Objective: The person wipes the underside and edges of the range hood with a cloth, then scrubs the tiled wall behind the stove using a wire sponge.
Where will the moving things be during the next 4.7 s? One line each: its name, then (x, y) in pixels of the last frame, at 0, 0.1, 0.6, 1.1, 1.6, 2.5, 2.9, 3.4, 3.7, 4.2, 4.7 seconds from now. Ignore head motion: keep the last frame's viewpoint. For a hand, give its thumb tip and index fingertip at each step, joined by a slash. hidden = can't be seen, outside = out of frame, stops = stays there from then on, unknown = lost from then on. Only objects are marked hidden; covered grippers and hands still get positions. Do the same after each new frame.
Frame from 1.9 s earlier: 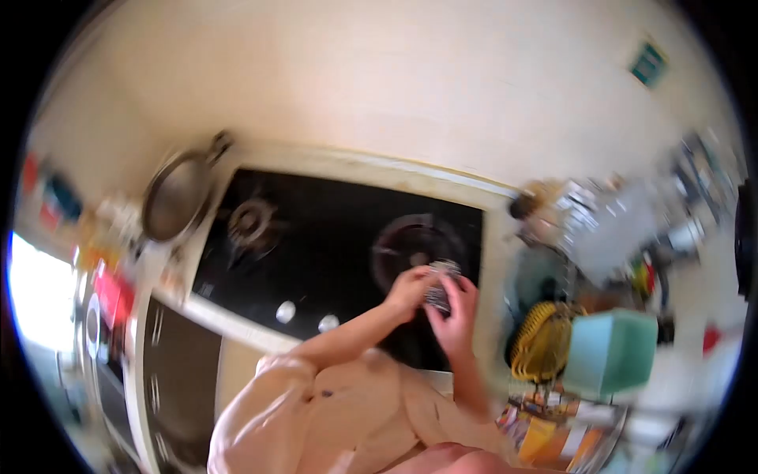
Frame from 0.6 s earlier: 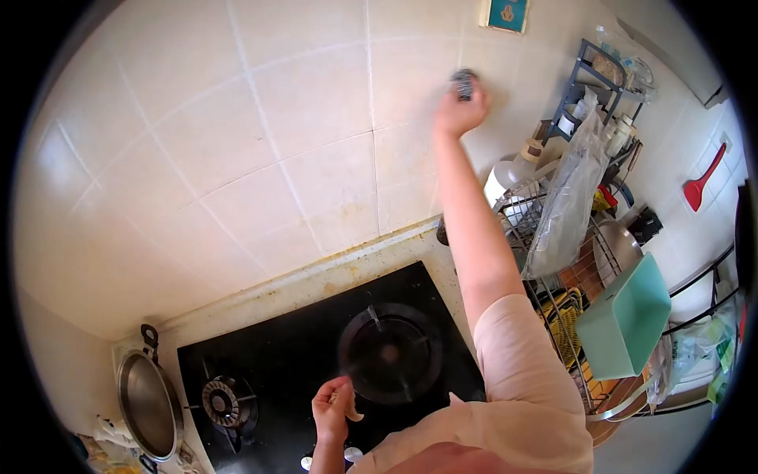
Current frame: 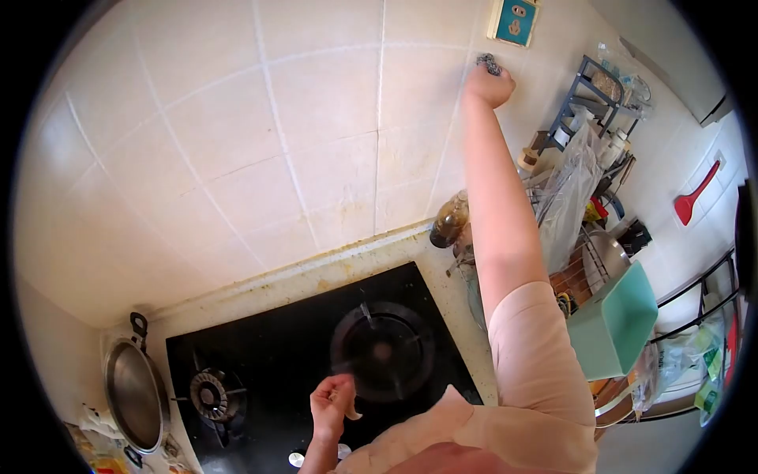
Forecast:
steel wire sponge: (488, 65) (469, 64) (473, 59) (463, 27) outside outside outside (417, 55) (394, 119) (383, 98) (470, 81)
crumpled stained wiping cloth: (351, 406) (353, 404) (353, 408) (345, 404) (338, 407) (328, 405) (329, 405) (323, 409) (329, 413) stops
left hand: (349, 384)/(350, 379) (351, 381)/(353, 377) (356, 383)/(356, 378) (347, 384)/(347, 381) (340, 386)/(341, 382) (328, 385)/(329, 382) (329, 385)/(331, 381) (321, 390)/(323, 388) (330, 392)/(330, 389) stops
right hand: (472, 62)/(484, 66) (467, 66)/(478, 67) (467, 61)/(477, 56) (452, 26)/(463, 22) (439, 2)/outside outside outside (414, 54)/(421, 46) (403, 113)/(406, 105) (385, 108)/(382, 94) (459, 84)/(469, 82)

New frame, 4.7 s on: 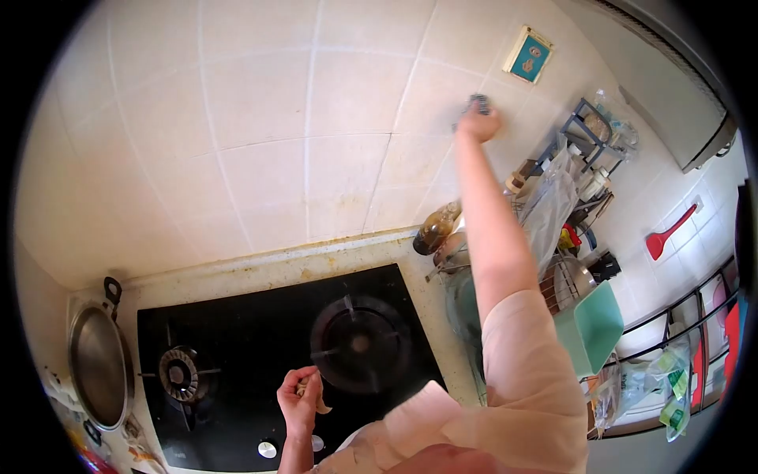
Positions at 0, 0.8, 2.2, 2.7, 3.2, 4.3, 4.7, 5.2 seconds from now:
steel wire sponge: (478, 105) (449, 146) (387, 146) (447, 156) (392, 174) (363, 144) (345, 131) (284, 208)
crumpled stained wiping cloth: (314, 396) (318, 388) (316, 394) (310, 402) (320, 391) (291, 408) (289, 405) (289, 400)
left hand: (318, 374)/(318, 371) (323, 371)/(323, 369) (323, 380)/(321, 375) (314, 385)/(313, 381) (325, 376)/(322, 371) (295, 399)/(287, 392) stops
right hand: (469, 106)/(478, 106) (437, 146)/(448, 141) (384, 154)/(385, 141) (436, 155)/(445, 150) (389, 178)/(394, 170) (367, 160)/(357, 145) (346, 149)/(335, 135) (292, 220)/(284, 215)

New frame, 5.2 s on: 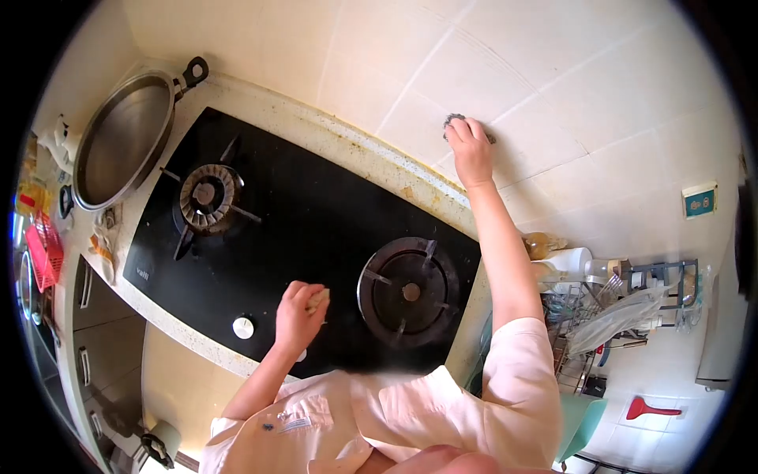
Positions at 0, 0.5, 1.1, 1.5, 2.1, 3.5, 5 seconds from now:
steel wire sponge: (458, 126) (460, 133) (426, 117) (429, 111) (396, 76) (375, 76) (407, 99)
left hand: (325, 301)/(321, 290) (317, 306)/(311, 291) (314, 310)/(311, 292) (305, 312)/(301, 296) (306, 311)/(306, 292) (376, 85)/(377, 71) (401, 102)/(412, 98)
right hand: (457, 141)/(454, 132) (454, 147)/(450, 141) (429, 132)/(420, 125) (433, 124)/(425, 118) (397, 91)/(386, 81) (451, 389)/(457, 380) (436, 397)/(438, 389)

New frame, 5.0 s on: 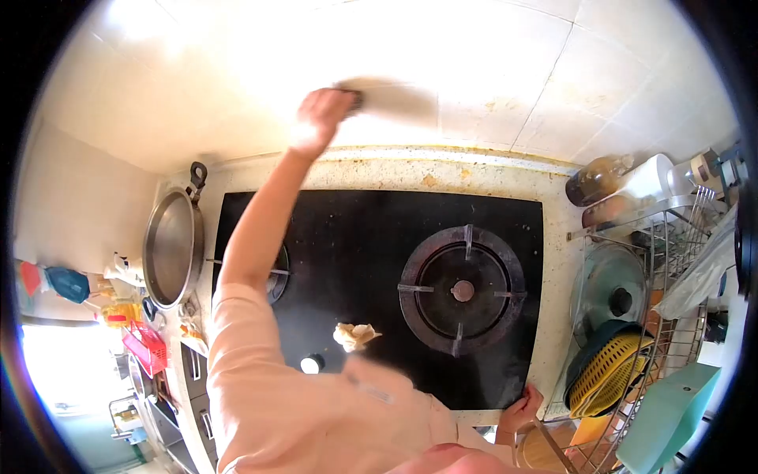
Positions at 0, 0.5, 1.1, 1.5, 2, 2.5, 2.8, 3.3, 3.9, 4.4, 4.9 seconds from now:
steel wire sponge: (349, 100) (389, 92) (434, 126) (418, 142) (420, 120) (433, 124) (425, 116) (415, 139) (410, 137) (447, 139) (440, 142)
left hand: (348, 106)/(352, 96) (378, 99)/(386, 92) (424, 131)/(433, 127) (414, 144)/(419, 142) (413, 128)/(419, 124) (427, 129)/(430, 126) (416, 121)/(426, 116) (409, 148)/(414, 144) (408, 143)/(410, 142) (446, 139)/(447, 138) (437, 143)/(440, 144)

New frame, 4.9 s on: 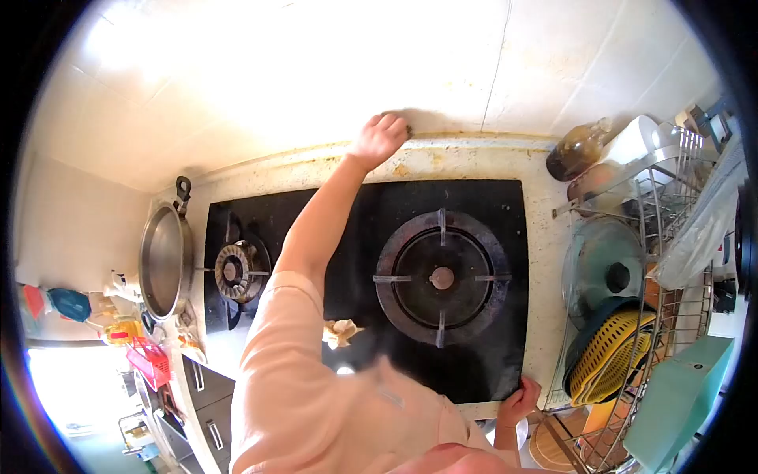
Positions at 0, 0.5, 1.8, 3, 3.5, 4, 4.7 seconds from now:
steel wire sponge: (404, 129) (399, 98) (384, 70) outside (416, 60) (377, 111) (448, 114)
left hand: (402, 131)/(404, 131) (391, 98)/(395, 98) (376, 71)/(384, 66) outside (410, 65)/(419, 55) (375, 127)/(371, 102) (323, 276)/(306, 246)
right hand: (522, 389)/(524, 378) (522, 387)/(524, 378) (522, 387)/(523, 379) (524, 388)/(524, 378) (524, 386)/(523, 377) (485, 369)/(486, 356) (433, 110)/(465, 111)

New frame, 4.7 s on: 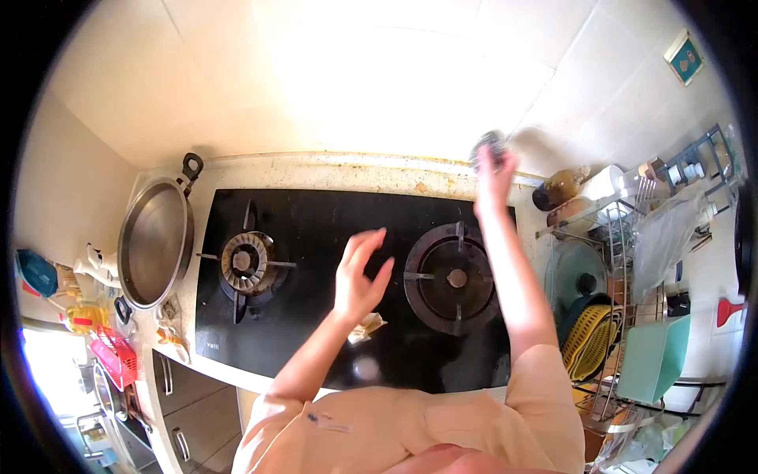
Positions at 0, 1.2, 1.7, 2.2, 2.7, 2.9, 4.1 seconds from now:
steel wire sponge: (489, 149) (551, 124) (544, 124) (580, 126) (553, 113) (570, 102) (471, 122)
left hand: (390, 261)/(386, 232) (412, 317)/(417, 306) (417, 309)/(424, 296) (420, 312)/(428, 300) (436, 311)/(443, 301) (428, 311)/(433, 300) (393, 324)/(395, 311)
right hand: (484, 145)/(498, 149) (549, 124)/(554, 123) (542, 125)/(547, 124) (577, 127)/(580, 127) (548, 117)/(560, 115) (561, 110)/(571, 100) (473, 137)/(467, 133)

